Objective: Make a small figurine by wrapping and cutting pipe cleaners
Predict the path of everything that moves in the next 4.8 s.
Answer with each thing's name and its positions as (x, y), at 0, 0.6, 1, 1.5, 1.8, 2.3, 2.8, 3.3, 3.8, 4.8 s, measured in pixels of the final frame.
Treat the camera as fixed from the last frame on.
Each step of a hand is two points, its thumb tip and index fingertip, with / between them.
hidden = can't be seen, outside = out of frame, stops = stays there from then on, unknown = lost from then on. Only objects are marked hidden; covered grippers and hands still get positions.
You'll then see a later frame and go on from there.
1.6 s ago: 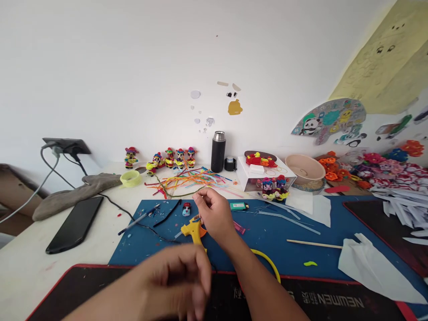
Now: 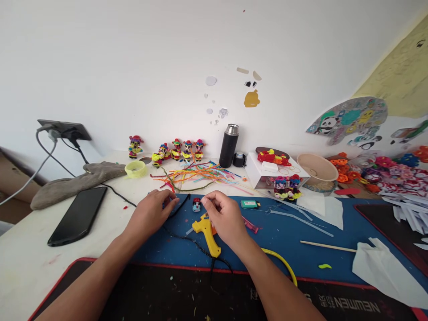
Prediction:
left hand: (177, 198)/(174, 203) (174, 193)/(172, 196) (180, 202)/(176, 205) (177, 205)/(174, 210) (176, 202)/(175, 206) (185, 201)/(192, 196) (181, 198)/(184, 200) (214, 180)/(216, 181) (220, 179)/(220, 183) (222, 153)/(215, 157)
right hand: (203, 198)/(204, 205) (201, 201)/(202, 209) (201, 201)/(201, 208) (197, 207)/(197, 213) (194, 210)/(193, 214) (192, 213)/(191, 216) (190, 216)/(188, 219) (187, 216)/(188, 216) (184, 218)/(188, 216) (182, 223)/(187, 221)

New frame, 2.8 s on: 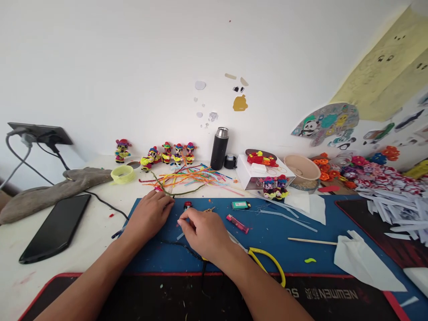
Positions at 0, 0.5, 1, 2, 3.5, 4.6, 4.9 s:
pale pink pipe cleaner: hidden hidden hidden (207, 151) (184, 233) (175, 202) (176, 203)
left hand: (171, 202)/(174, 205) (205, 183)/(207, 184) (211, 181)/(211, 185) (212, 156)/(205, 160) (195, 229)/(189, 233) (175, 198)/(173, 203) (175, 200)/(171, 202)
right hand: (180, 221)/(179, 223) (178, 221)/(179, 220) (174, 223)/(178, 221) (172, 229)/(177, 226) (194, 197)/(197, 206) (189, 200)/(190, 214) (193, 196)/(193, 211)

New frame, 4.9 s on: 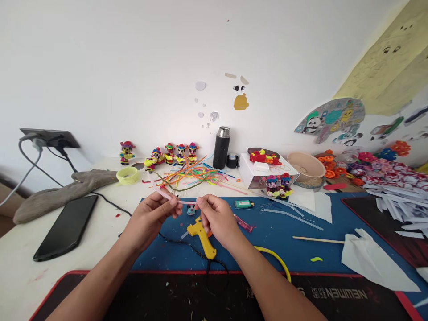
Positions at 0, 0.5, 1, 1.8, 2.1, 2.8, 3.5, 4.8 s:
small red and light-blue pipe cleaner figurine: (191, 210) (191, 210) (191, 210) (189, 201) (178, 193) stops
pale pink pipe cleaner: (179, 202) (188, 209) (192, 213) (197, 220) (194, 222) (184, 239) (179, 242) (185, 238)
left hand: (178, 199)/(175, 201) (184, 212)/(188, 214) (189, 212)/(191, 192) (190, 208)/(195, 192) (183, 198)/(178, 178) (182, 195)/(180, 180) (179, 194)/(182, 181) (185, 202)/(174, 176)
right hand: (196, 195)/(196, 209) (189, 202)/(190, 212) (196, 198)/(200, 208) (195, 200)/(197, 208) (190, 204)/(194, 213) (176, 221)/(186, 230) (175, 227)/(184, 237) (186, 211)/(190, 219)

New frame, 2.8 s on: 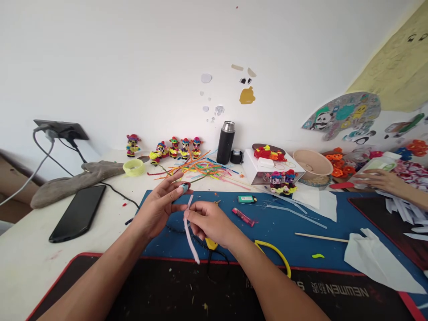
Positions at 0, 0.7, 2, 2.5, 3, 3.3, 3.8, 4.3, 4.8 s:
small red and light-blue pipe cleaner figurine: (185, 186) (186, 187) (190, 186) (191, 187) stops
left hand: (186, 187)/(184, 173) (183, 187)/(186, 174) (188, 194)/(178, 169) (189, 195)/(181, 170) stops
right hand: (180, 211)/(190, 222) (178, 218)/(187, 228) (190, 203)/(193, 211) stops

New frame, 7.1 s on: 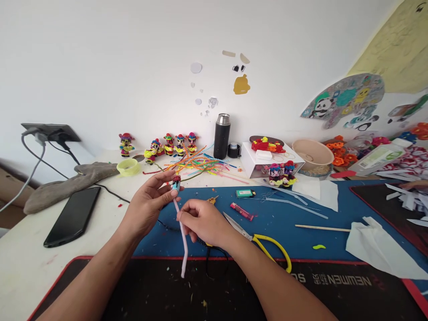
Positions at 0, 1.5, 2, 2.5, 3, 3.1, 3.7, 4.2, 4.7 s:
small red and light-blue pipe cleaner figurine: (176, 183) (179, 187) (176, 186) (180, 188) (181, 190) (181, 190) (181, 190) (181, 189) (172, 183)
pale pink pipe cleaner: (184, 236) (192, 227) (194, 220) (196, 219) (197, 220) (197, 220) (197, 222) stops
left hand: (180, 189)/(175, 174) (183, 194)/(177, 176) (182, 193)/(177, 175) (185, 197)/(180, 177) (187, 198)/(182, 177) (187, 198)/(182, 178) (187, 198)/(182, 177) (186, 198)/(181, 177) (177, 189)/(170, 169)
right hand: (178, 216)/(181, 222) (181, 209)/(181, 215) (186, 202)/(186, 207) (188, 199)/(188, 204) (188, 200)/(189, 204) (188, 200)/(189, 205) (185, 200)/(188, 206) (183, 198)/(186, 207) (181, 200)/(184, 209)

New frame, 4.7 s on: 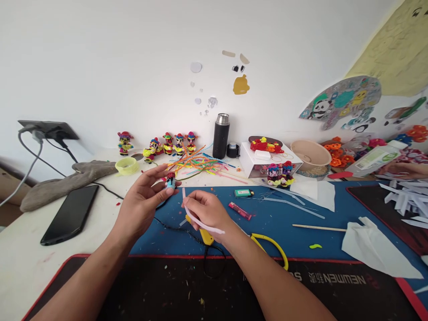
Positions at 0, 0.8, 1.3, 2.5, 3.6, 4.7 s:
small red and light-blue pipe cleaner figurine: (171, 181) (173, 183) (175, 184) (178, 188) stops
left hand: (176, 187)/(168, 166) (176, 189)/(171, 170) (181, 192)/(173, 170) (182, 195)/(177, 171) stops

